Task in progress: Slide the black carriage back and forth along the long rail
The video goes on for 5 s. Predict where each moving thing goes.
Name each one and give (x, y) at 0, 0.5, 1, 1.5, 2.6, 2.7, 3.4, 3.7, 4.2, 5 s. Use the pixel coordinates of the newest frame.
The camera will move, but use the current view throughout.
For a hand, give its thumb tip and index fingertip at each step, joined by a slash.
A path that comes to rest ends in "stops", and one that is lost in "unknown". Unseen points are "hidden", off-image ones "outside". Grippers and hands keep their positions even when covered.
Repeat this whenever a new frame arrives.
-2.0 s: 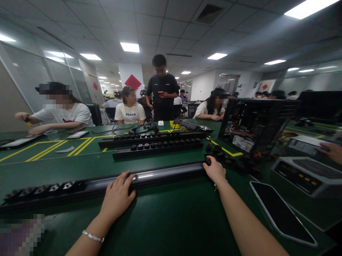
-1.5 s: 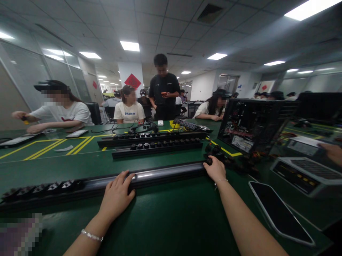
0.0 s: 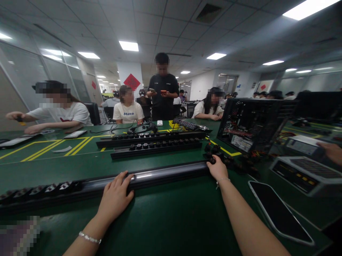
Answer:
black socket carriage: (212, 160) (214, 160) (215, 161) (217, 161) (222, 160) (221, 160) (229, 162) (231, 162) hidden hidden
left hand: (130, 189)/(133, 175) (130, 189)/(132, 175) (130, 189)/(133, 175) (130, 189)/(133, 175) (130, 189)/(133, 175) (129, 189)/(133, 175) (130, 190)/(133, 176) (130, 186)/(131, 174) (95, 180)/(79, 174) (90, 182)/(82, 177)
right hand: (209, 162)/(212, 156) (210, 162)/(213, 156) (211, 161)/(215, 156) (213, 161)/(217, 158) (217, 160)/(221, 158) (217, 160)/(221, 158) (226, 164)/(228, 159) (229, 166)/(230, 159) (203, 159)/(204, 150) (190, 166)/(186, 163)

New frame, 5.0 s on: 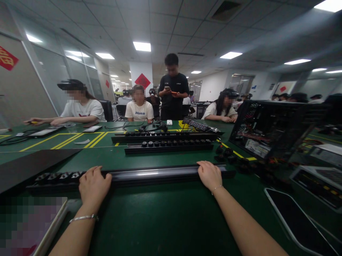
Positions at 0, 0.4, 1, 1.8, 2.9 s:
left hand: (108, 173)/(101, 167) (106, 172)/(94, 167) (106, 171)/(92, 167) (106, 172)/(96, 169) (107, 171)/(100, 169)

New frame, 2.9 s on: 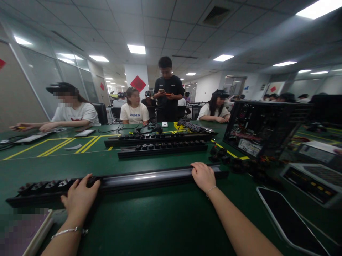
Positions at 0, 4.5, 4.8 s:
black socket carriage: (92, 181) (101, 180) (101, 180)
left hand: (98, 177)/(91, 175) (106, 182)/(105, 174) (106, 179)/(99, 180)

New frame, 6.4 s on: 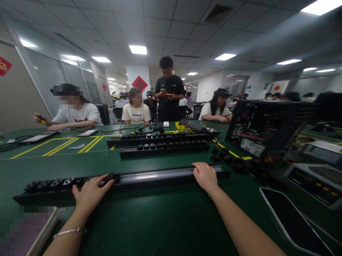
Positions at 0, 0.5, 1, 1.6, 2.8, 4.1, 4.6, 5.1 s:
black socket carriage: (108, 178) (109, 178) (112, 177) (114, 177) (116, 177) (119, 177) (123, 176) (126, 176)
left hand: (111, 180)/(108, 177) (112, 179)/(109, 177) (113, 180)/(111, 176) (116, 181)/(113, 175) (118, 181)/(115, 174) (119, 181)/(116, 180) (122, 181)/(119, 180) (123, 182)/(121, 182)

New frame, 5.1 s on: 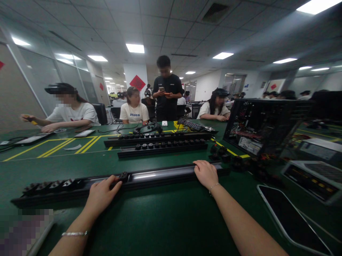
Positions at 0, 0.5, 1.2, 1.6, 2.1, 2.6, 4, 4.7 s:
black socket carriage: (124, 176) (126, 176) (127, 176) (128, 176) (128, 176) (128, 176) (131, 176) (132, 176)
left hand: (121, 182)/(119, 183) (122, 182)/(122, 184) (122, 182)/(123, 182) (122, 182)/(124, 180) (122, 182)/(125, 180) (122, 182)/(124, 179) (124, 184)/(128, 179) (127, 183)/(130, 178)
right hand: (197, 166)/(193, 164) (197, 166)/(193, 163) (197, 166)/(193, 163) (197, 166)/(193, 163) (197, 166)/(193, 163) (197, 166)/(193, 163) (197, 166)/(193, 163) (148, 187)/(141, 178)

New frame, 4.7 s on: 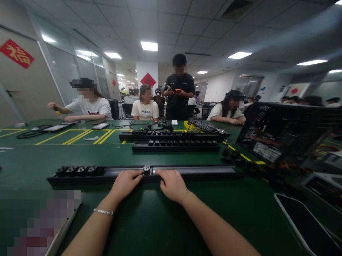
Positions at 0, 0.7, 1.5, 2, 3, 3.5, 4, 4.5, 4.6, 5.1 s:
black socket carriage: (147, 170) (149, 170) (150, 170) (153, 170) (157, 170) (158, 169) (161, 169) (163, 170) stops
right hand: (162, 182)/(155, 172) (155, 180)/(151, 175) (158, 181)/(153, 174) (158, 181)/(155, 176) (166, 181)/(159, 175) (168, 180)/(161, 174) (168, 180)/(163, 175) (171, 179)/(165, 174) (171, 180)/(165, 174) (174, 180)/(167, 173)

